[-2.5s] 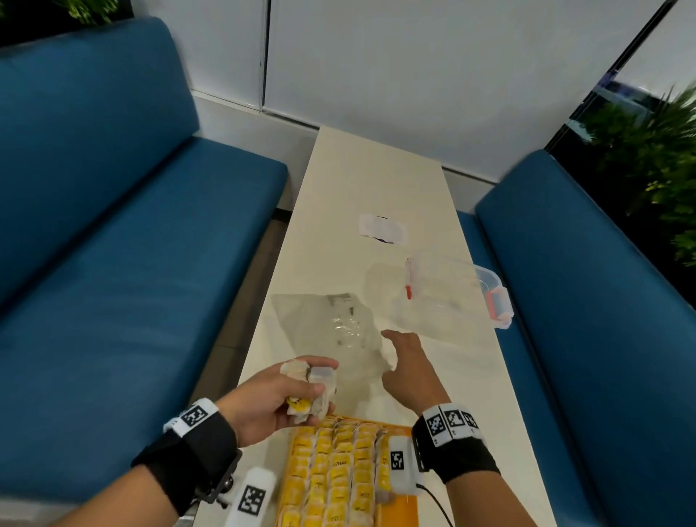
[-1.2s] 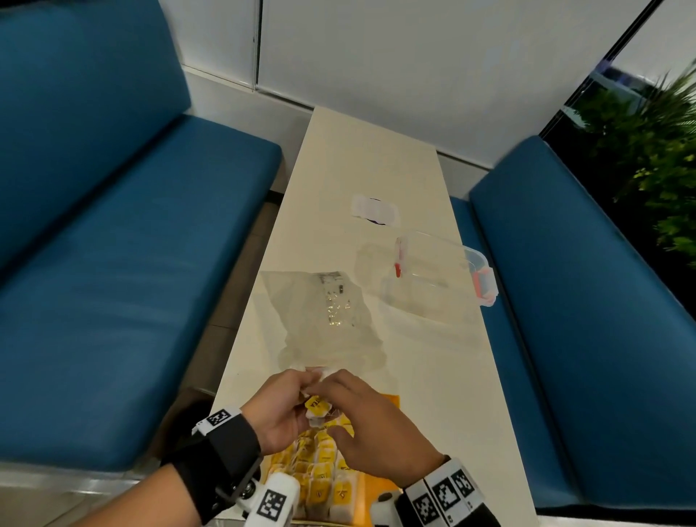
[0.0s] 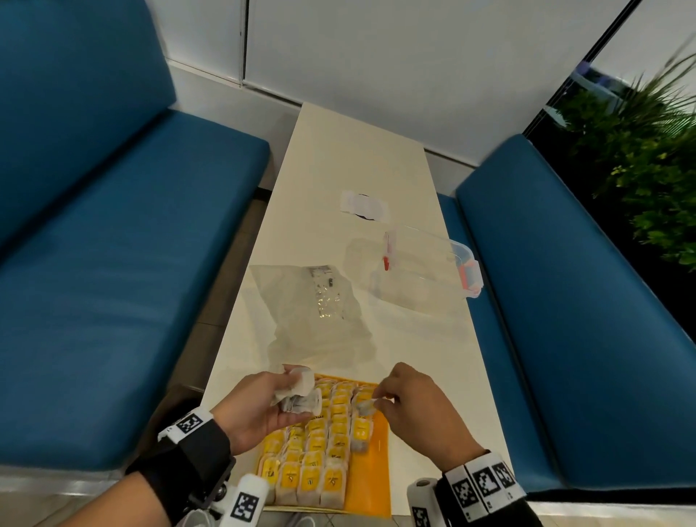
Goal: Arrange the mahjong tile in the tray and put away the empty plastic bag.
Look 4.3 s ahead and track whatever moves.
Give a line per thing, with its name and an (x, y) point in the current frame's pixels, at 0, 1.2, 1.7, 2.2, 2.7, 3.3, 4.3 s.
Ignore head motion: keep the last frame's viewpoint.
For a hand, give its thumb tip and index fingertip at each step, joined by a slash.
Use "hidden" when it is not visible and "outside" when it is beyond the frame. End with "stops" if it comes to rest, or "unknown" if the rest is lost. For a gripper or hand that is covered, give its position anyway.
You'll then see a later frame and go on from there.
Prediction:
handful of yellow and white tiles: (300, 392) (296, 398) (302, 397) (304, 392) (299, 392) (292, 388) (288, 399)
yellow and white tile: hidden hidden hidden (313, 401) (317, 393) (362, 389) (366, 488)
left hand: (300, 379)/(309, 377) (297, 383)/(303, 381) (297, 382)/(307, 380) (299, 378)/(311, 380) (303, 374)/(315, 381) (286, 373)/(298, 372) (287, 387)/(296, 386)
right hand: (377, 395)/(370, 395) (358, 420)/(348, 423) (357, 402)/(341, 392) (320, 408)/(315, 396) (319, 397)/(326, 394) (374, 388)/(370, 392) (374, 463)/(370, 469)

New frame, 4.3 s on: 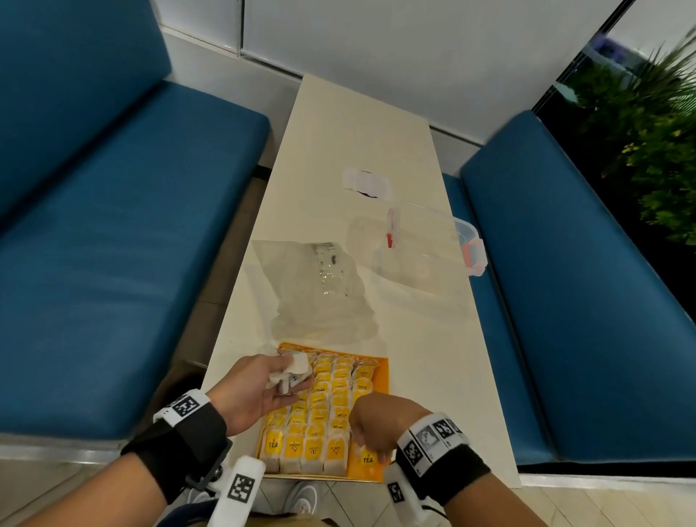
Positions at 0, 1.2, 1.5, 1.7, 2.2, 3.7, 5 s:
handful of yellow and white tiles: (291, 373) (309, 364) (308, 366) (308, 361) (296, 365) (297, 364) (323, 357)
yellow and white tile: hidden hidden hidden (325, 359) (369, 366) hidden hidden
yellow and white tile: hidden hidden hidden hidden (311, 361) (310, 359) (350, 361)
left hand: (291, 360)/(299, 360) (312, 348)/(328, 351) (315, 348)/(332, 352) (313, 337)/(328, 350) (301, 347)/(315, 355) (297, 345)/(314, 350) (350, 367)/(348, 362)
right hand: (376, 434)/(372, 440) (335, 366)/(319, 348) (319, 370)/(315, 353) (330, 349)/(326, 347) (388, 358)/(380, 361) (353, 401)/(351, 413) (359, 348)/(352, 351)

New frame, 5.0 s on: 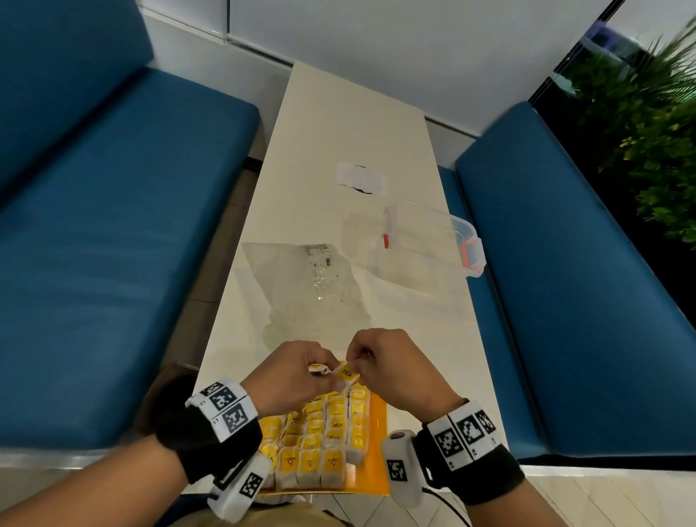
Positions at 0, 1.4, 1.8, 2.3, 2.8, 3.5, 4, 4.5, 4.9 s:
handful of yellow and white tiles: (319, 369) (263, 384) (262, 382) (263, 380) (262, 379) (295, 365) (295, 343) (252, 365) (250, 371)
yellow and white tile: hidden hidden hidden hidden hidden (306, 375) (339, 352) (371, 448) hidden
left hand: (347, 380)/(345, 375) (279, 397)/(285, 381) (279, 397)/(285, 381) (282, 396)/(286, 380) (283, 396)/(285, 377) (305, 333)/(324, 351) (320, 357)/(325, 351) (274, 377)/(268, 376) (276, 387)/(263, 380)
right hand: (356, 360)/(349, 364) (359, 454)/(361, 458) (362, 449)/(361, 456) (361, 462)/(362, 462) (364, 448)/(365, 449) (309, 357)/(306, 344) (347, 347)/(347, 332) (389, 431)/(373, 439) (371, 427)/(365, 425)

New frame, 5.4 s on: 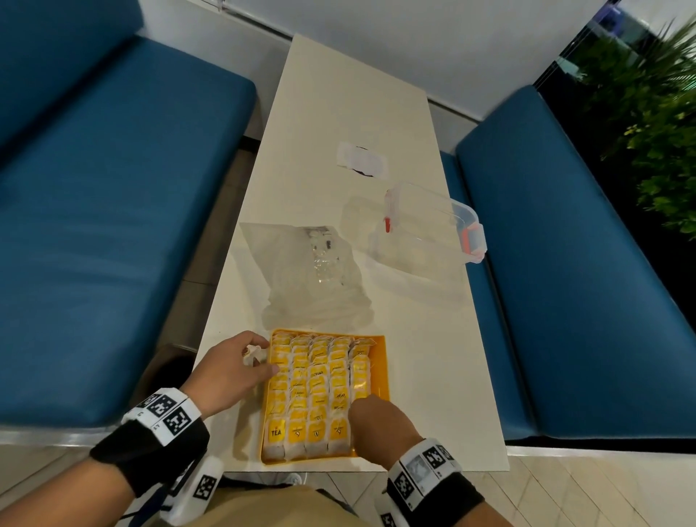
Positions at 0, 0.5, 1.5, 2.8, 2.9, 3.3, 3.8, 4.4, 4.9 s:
handful of yellow and white tiles: (256, 354) (253, 354) (295, 360) (263, 357) (264, 356) (263, 356) (262, 344) hidden hidden
yellow and white tile: hidden hidden (303, 355) (370, 427) (367, 427) hidden hidden hidden hidden
left hand: (277, 365)/(269, 346) (275, 365)/(271, 345) (313, 307)/(333, 348) (283, 373)/(282, 357) (282, 373)/(281, 357) (281, 374)/(281, 357) (297, 337)/(288, 334) (325, 320)/(341, 306) (330, 347)/(333, 345)
right hand: (364, 426)/(358, 421) (363, 415)/(355, 409) (315, 348)/(309, 342) (383, 410)/(375, 417) (379, 407)/(374, 416) (371, 399)/(360, 399) (387, 378)/(379, 377) (323, 341)/(323, 353) (343, 332)/(334, 327)

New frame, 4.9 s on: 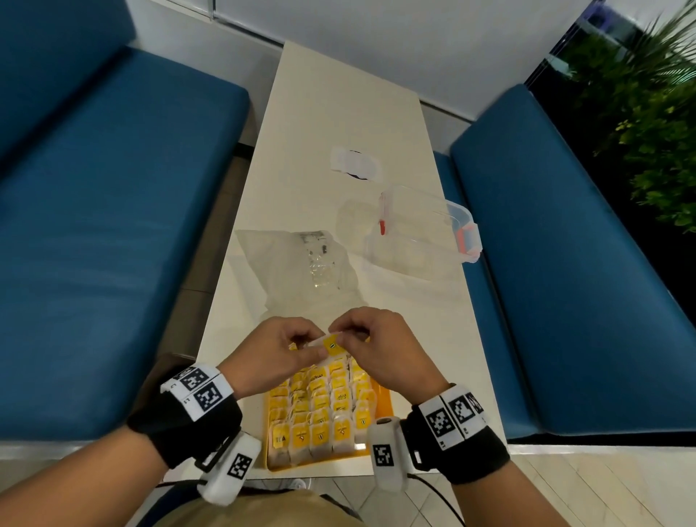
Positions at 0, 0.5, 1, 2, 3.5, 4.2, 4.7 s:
clear plastic bag: (304, 275) (304, 275) (304, 275) (304, 275) (304, 275) (247, 235) (161, 287)
orange tray of yellow tiles: (328, 401) (328, 401) (328, 401) (328, 401) (365, 392) (348, 397) (348, 397)
yellow and white tile: (328, 344) (355, 354) hidden hidden hidden hidden hidden
left hand: (327, 352)/(330, 349) (293, 347)/(299, 345) (280, 395)/(280, 370) (280, 393)/(279, 368) (314, 379)/(308, 361) (276, 270)/(270, 242) (128, 315)/(150, 291)
right hand: (340, 336)/(330, 331) (362, 351)/(360, 355) (376, 418)/(373, 417) (375, 416)/(361, 409) (419, 399)/(421, 391) (280, 226)/(270, 251) (268, 266)/(264, 295)

